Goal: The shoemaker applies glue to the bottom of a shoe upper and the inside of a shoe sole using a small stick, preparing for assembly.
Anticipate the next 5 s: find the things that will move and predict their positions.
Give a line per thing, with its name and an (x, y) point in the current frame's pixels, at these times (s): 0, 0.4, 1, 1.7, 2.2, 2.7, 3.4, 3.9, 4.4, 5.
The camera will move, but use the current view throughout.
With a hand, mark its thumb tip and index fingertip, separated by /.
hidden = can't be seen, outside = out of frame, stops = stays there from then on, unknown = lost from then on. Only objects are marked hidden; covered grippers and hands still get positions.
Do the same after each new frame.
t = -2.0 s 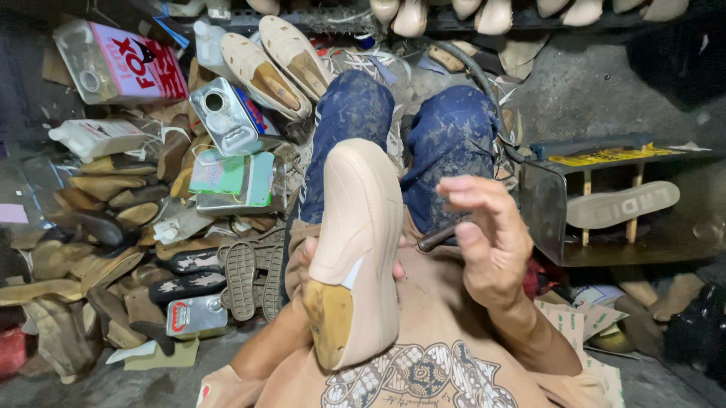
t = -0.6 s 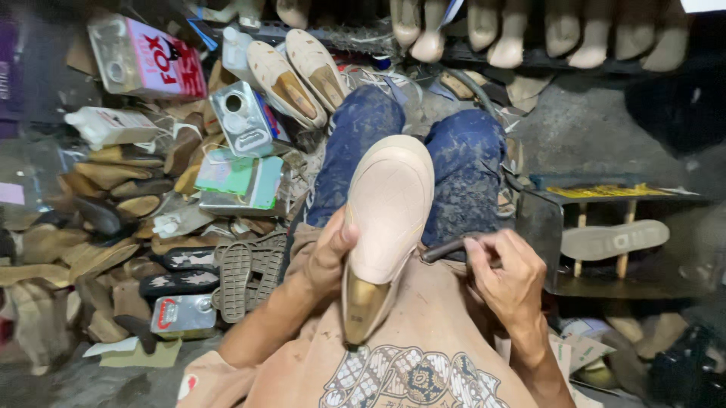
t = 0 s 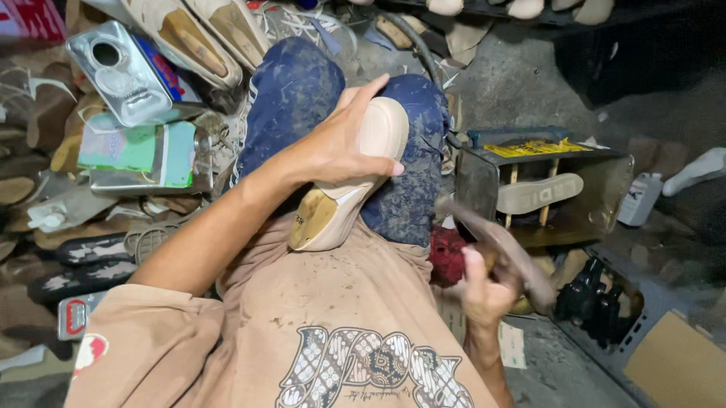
beige slip-on shoe on a wooden last: (352, 176) (353, 173) (347, 166) (350, 180) (351, 176) (351, 177) (368, 178) (343, 135) (338, 133) (348, 131)
cobbler's hammer: (497, 247) (503, 172) (465, 159) (467, 127) (470, 142) (465, 112) (527, 83) (499, 216) (502, 198) (507, 133)
left hand: (401, 177)/(386, 82) (393, 187)/(392, 93) (391, 182)/(395, 95) (393, 187)/(391, 99) (393, 192)/(392, 101) (395, 191)/(393, 100) (400, 215)/(415, 86) (405, 201)/(433, 110) (412, 160)/(434, 112) (354, 194)/(314, 128)
right hand: (477, 256)/(489, 249) (489, 184)/(490, 146) (423, 163)/(429, 139) (416, 144)/(415, 133) (430, 152)/(430, 131) (420, 139)/(418, 122) (509, 117)/(486, 106) (466, 204)/(476, 179) (457, 189)/(462, 172) (514, 136)/(496, 135)

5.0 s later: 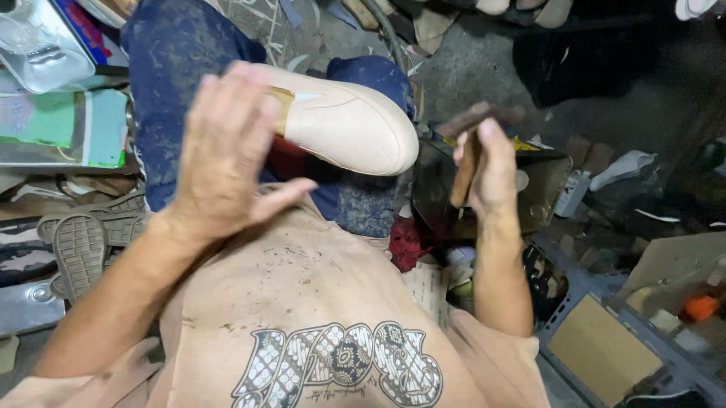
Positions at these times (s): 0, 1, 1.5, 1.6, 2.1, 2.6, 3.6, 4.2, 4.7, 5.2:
beige slip-on shoe on a wooden last: (318, 119) (307, 146) (307, 165) (306, 168) (313, 161) (316, 164) (289, 173) (311, 151) (315, 143) (329, 133)
cobbler's hammer: (476, 130) (473, 225) (407, 181) (441, 173) (406, 207) (459, 235) (495, 199) (505, 242) (438, 187) (390, 188)
left hand: (320, 188)/(280, 115) (294, 209)/(312, 137) (321, 216)/(294, 163) (321, 219)/(295, 165) (334, 218)/(291, 155) (336, 214)/(295, 155) (201, 154)/(225, 127) (264, 153)/(232, 109) (273, 142)/(250, 106) (274, 134)/(255, 106)
right hand: (482, 134)/(464, 132) (450, 230)/(443, 226) (386, 202)/(388, 174) (399, 196)/(395, 168) (385, 225)/(396, 203) (435, 242)/(426, 233) (481, 211)/(465, 207) (479, 253)/(466, 245) (449, 220)/(445, 209) (425, 234)/(406, 214)

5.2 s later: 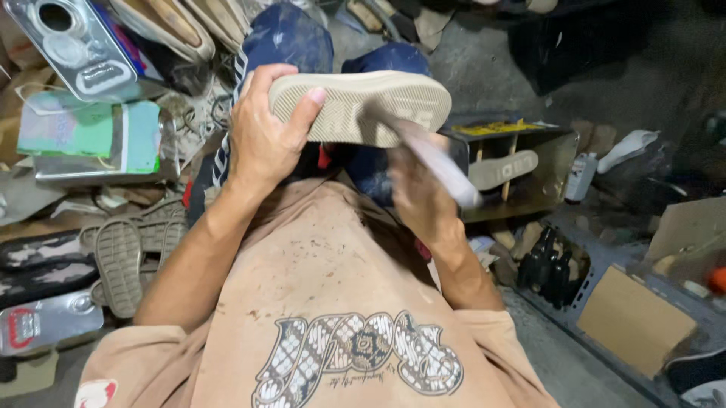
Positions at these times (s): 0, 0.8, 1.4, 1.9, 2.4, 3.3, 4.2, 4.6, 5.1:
beige slip-on shoe on a wooden last: (357, 109) (348, 119) (346, 126) (320, 159) (414, 261) (400, 216) (371, 285) (366, 279) (357, 266)
cobbler's hammer: (417, 147) (414, 183) (424, 202) (411, 207) hidden hidden hidden hidden hidden
left hand: (316, 102)/(296, 84) (270, 85)/(289, 88) (277, 191)/(302, 192) (310, 145)/(284, 111) (427, 171)/(481, 229) (315, 212)/(408, 160) (396, 204)/(435, 273) (383, 200)/(434, 272) (386, 191)/(428, 240)
right hand: (453, 184)/(433, 171) (400, 189)/(408, 185) (424, 217)/(410, 225) (431, 216)/(436, 213) (573, 351)/(477, 290) (423, 246)/(436, 184) (404, 372)/(367, 359) (396, 358)/(360, 353) (385, 401)/(371, 384)

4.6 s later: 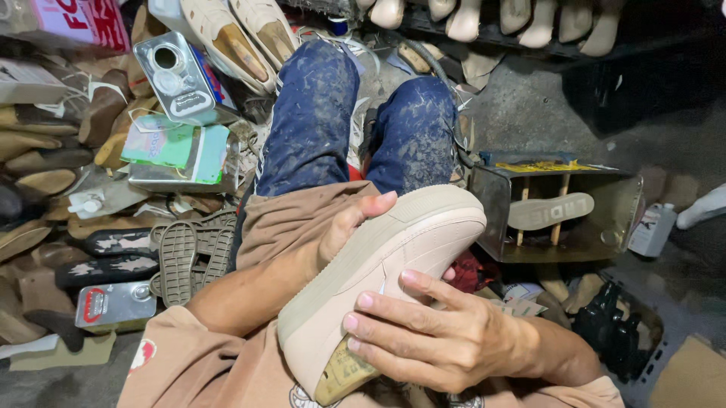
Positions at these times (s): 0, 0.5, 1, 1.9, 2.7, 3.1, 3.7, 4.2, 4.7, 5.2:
beige slip-on shoe on a wooden last: (374, 283) (369, 271) (364, 280) (387, 134) (392, 128) (387, 127) stops
cobbler's hammer: hidden hidden (439, 205) (439, 205) (513, 275) (463, 231) (459, 215) (474, 204) (470, 195) (470, 202)
left hand: (401, 211)/(442, 285) (407, 204)/(445, 256) (400, 231)/(386, 280) (391, 184)/(347, 118) (398, 131)/(381, 100) (397, 126)/(379, 100) (396, 132)/(379, 108) (397, 133)/(384, 110) (397, 138)/(385, 123) (397, 137)/(385, 117)
right hand: (390, 362)/(356, 352) (371, 401)/(363, 385) (353, 359)/(343, 354) (425, 209)/(430, 185) (526, 297)/(513, 250) (430, 211)/(438, 194) (422, 201)/(427, 188) (432, 198)/(433, 182) (427, 188)/(430, 175) (429, 191)/(438, 171)

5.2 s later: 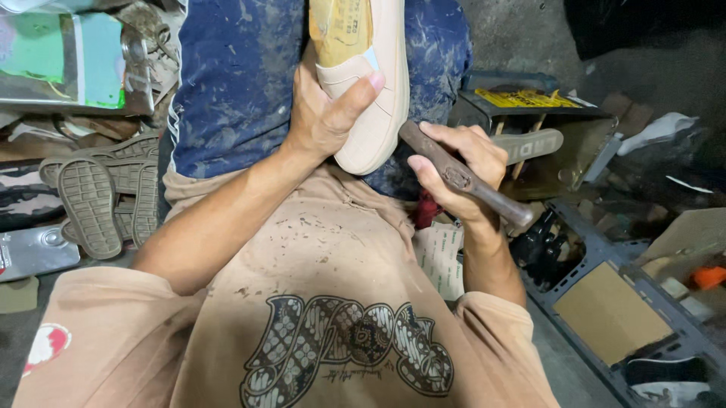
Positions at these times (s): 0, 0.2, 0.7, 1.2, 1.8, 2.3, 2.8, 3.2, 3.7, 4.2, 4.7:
beige slip-on shoe on a wooden last: (361, 70) (362, 65) (361, 70) (357, 74) (364, 57) (361, 74) (379, 341) (368, 333) (359, 321) (354, 334) (372, 195)
cobbler's hammer: (461, 176) (458, 173) (472, 133) (522, 160) (504, 155) (411, 191) hidden hidden hidden hidden hidden
left hand: (376, 85)/(359, 45) (377, 82)/(360, 43) (376, 87)/(360, 55) (366, 90)/(370, 54) (371, 79)/(365, 35) (352, 211)/(286, 21) (379, 204)/(448, 286) (396, 190)/(466, 295) (396, 182)/(473, 248) (379, 173)/(477, 214) (310, 150)/(380, 175)
right hand: (412, 161)/(427, 134) (413, 155)/(427, 132) (411, 135)/(412, 121) (502, 172)/(509, 158) (479, 170)/(472, 161) (402, 212)/(411, 212) outside/(418, 394) outside/(373, 401) outside/(361, 396) outside/(357, 400) (545, 85)/(461, 103)

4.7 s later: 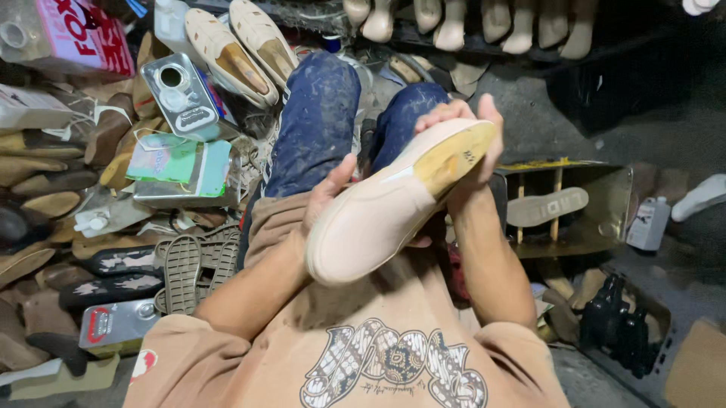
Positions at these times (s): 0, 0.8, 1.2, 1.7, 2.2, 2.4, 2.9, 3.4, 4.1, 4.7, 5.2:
beige slip-on shoe on a wooden last: (397, 202) (288, 140) (300, 152) (276, 149) (244, 149) (242, 149) (241, 147) (280, 156) (333, 184) (388, 133) (391, 128)
cobbler's hammer: hidden hidden (378, 231) (378, 231) (378, 231) (378, 231) (378, 231) hidden hidden (514, 228) (482, 155)
left hand: (352, 175)/(402, 188) (251, 127)/(302, 113) (258, 147)/(306, 123) (243, 144)/(277, 122) (214, 143)/(244, 124) (212, 145)/(242, 127) (206, 152)/(206, 149) (269, 147)/(242, 136) (256, 170)/(232, 127) (346, 133)/(323, 107) (346, 132)/(323, 108)
right hand: (497, 108)/(446, 127) (396, 198)/(386, 175) (338, 217)/(340, 171) (338, 242)/(339, 176) (417, 196)/(402, 177) (416, 195)/(402, 177) (411, 195)/(399, 178) (327, 219)/(345, 172) (396, 200)/(399, 149) (492, 233)/(487, 252) (475, 169)/(477, 167)

